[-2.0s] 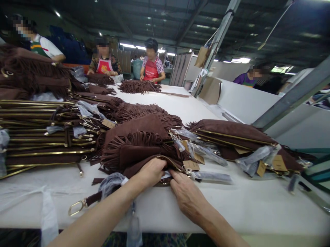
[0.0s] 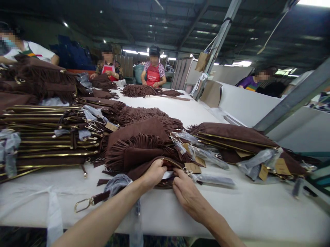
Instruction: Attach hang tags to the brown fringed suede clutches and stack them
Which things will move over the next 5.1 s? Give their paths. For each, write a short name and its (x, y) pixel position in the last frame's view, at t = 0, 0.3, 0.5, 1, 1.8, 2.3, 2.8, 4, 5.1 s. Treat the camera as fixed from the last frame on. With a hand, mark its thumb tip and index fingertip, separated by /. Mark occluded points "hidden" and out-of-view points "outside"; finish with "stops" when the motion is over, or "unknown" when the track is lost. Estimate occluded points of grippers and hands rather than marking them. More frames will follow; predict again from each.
coiled plastic-wrapped strap with gold clasps: (119, 186) (119, 186) (119, 186) (119, 186) (119, 186) (117, 201) (116, 193) (95, 178) (139, 182)
left hand: (167, 171)/(174, 165) (170, 171)/(178, 165) (168, 172)/(177, 164) (170, 170)/(178, 165) (177, 178)/(176, 169) (115, 189)/(129, 184) (119, 221)/(137, 196) (65, 173)/(70, 177) (156, 162)/(158, 164)
right hand: (175, 182)/(172, 188) (180, 184)/(176, 189) (183, 179)/(182, 184) (180, 175)/(179, 181) (175, 172)/(170, 172) (171, 173)/(169, 172) (172, 174)/(169, 175) (170, 175)/(168, 175) (173, 177)/(172, 181)

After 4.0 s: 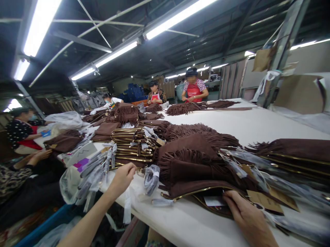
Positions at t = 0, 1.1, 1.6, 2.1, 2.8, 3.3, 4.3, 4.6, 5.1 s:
brown fringed suede clutch: (199, 183) (199, 177) (200, 175) (200, 174) (197, 175) (196, 177) (196, 177) (200, 180) (199, 194)
coiled plastic-wrapped strap with gold clasps: (151, 179) (186, 194) (183, 190) (185, 189) (188, 196) (189, 198) (191, 201) (197, 209) (209, 227)
left hand: (137, 168)/(139, 172) (203, 176)/(206, 178) (211, 187)/(212, 170) (214, 185)/(219, 194) (233, 194)/(229, 193) (231, 196)/(234, 204) (232, 200)/(238, 207) (194, 196)/(196, 186) (202, 216)/(204, 218)
right hand: (225, 197)/(222, 198) (226, 198)/(225, 204) (227, 198)/(226, 204) (231, 196)/(224, 193) (245, 201)/(247, 205) (245, 202)/(250, 201) (238, 202)/(238, 201) (245, 219)/(243, 215) unknown

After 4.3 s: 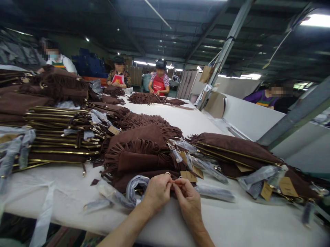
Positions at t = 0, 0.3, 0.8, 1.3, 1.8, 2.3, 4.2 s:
brown fringed suede clutch: (144, 169) (146, 172) (138, 194) (145, 201) (149, 202) (138, 190) (113, 204)
coiled plastic-wrapped strap with gold clasps: (137, 191) (140, 199) (146, 217) (157, 246) (153, 231) (150, 220) hidden
left hand: (169, 184)/(172, 189) (138, 189)/(143, 177) (141, 209)/(143, 209) (145, 186)/(141, 196) (146, 184)/(144, 192) (151, 190)/(154, 195) (94, 205)/(94, 213)
right hand: (173, 185)/(173, 184) (175, 199)/(174, 195) unknown

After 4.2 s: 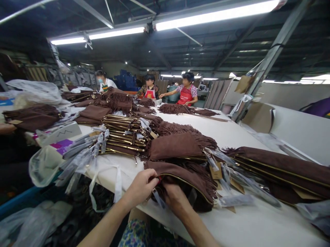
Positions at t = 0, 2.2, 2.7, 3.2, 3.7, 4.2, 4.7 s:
brown fringed suede clutch: (178, 180) (265, 133) (290, 153) (310, 164) stops
brown fringed suede clutch: (175, 146) (175, 146) (176, 143) (172, 168) (170, 172) (170, 176) (171, 175)
right hand: (166, 188)/(158, 182) (294, 141)/(271, 128) (282, 166)/(282, 157) (205, 200)/(200, 196) (205, 198)/(208, 207) (208, 216)/(202, 217) (211, 202)/(213, 207)

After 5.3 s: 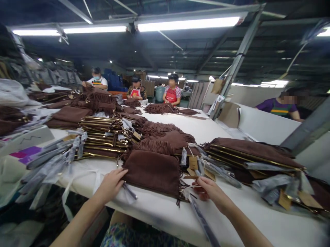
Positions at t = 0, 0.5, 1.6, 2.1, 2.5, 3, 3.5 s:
left hand: (121, 179)/(128, 171) (122, 169)/(128, 168) (120, 182)/(126, 178) (120, 183)/(126, 178) (116, 183)/(123, 177) stops
right hand: (194, 179)/(194, 184) (196, 181)/(200, 183) (185, 194)/(181, 182) (186, 191)/(188, 197) (186, 193)/(185, 196) (187, 191)/(187, 197) (188, 191)/(187, 197)

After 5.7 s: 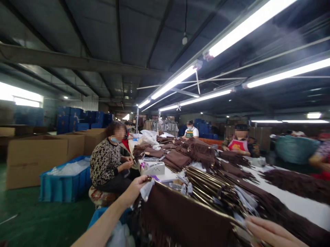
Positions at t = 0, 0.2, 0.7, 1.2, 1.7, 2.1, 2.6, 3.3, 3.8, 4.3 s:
brown fringed suede clutch: (183, 221) (180, 225) (178, 226) (190, 233) (254, 218) outside (243, 229) (225, 223) (244, 232) (275, 202)
left hand: (154, 185)/(153, 185) (154, 183)/(154, 182) (153, 183)/(153, 182) (160, 187)/(161, 192) (204, 177)/(202, 175) (208, 187)/(207, 186) (201, 179)/(193, 180) (183, 173)/(183, 174) (194, 178)/(192, 181) (217, 165)/(212, 163)

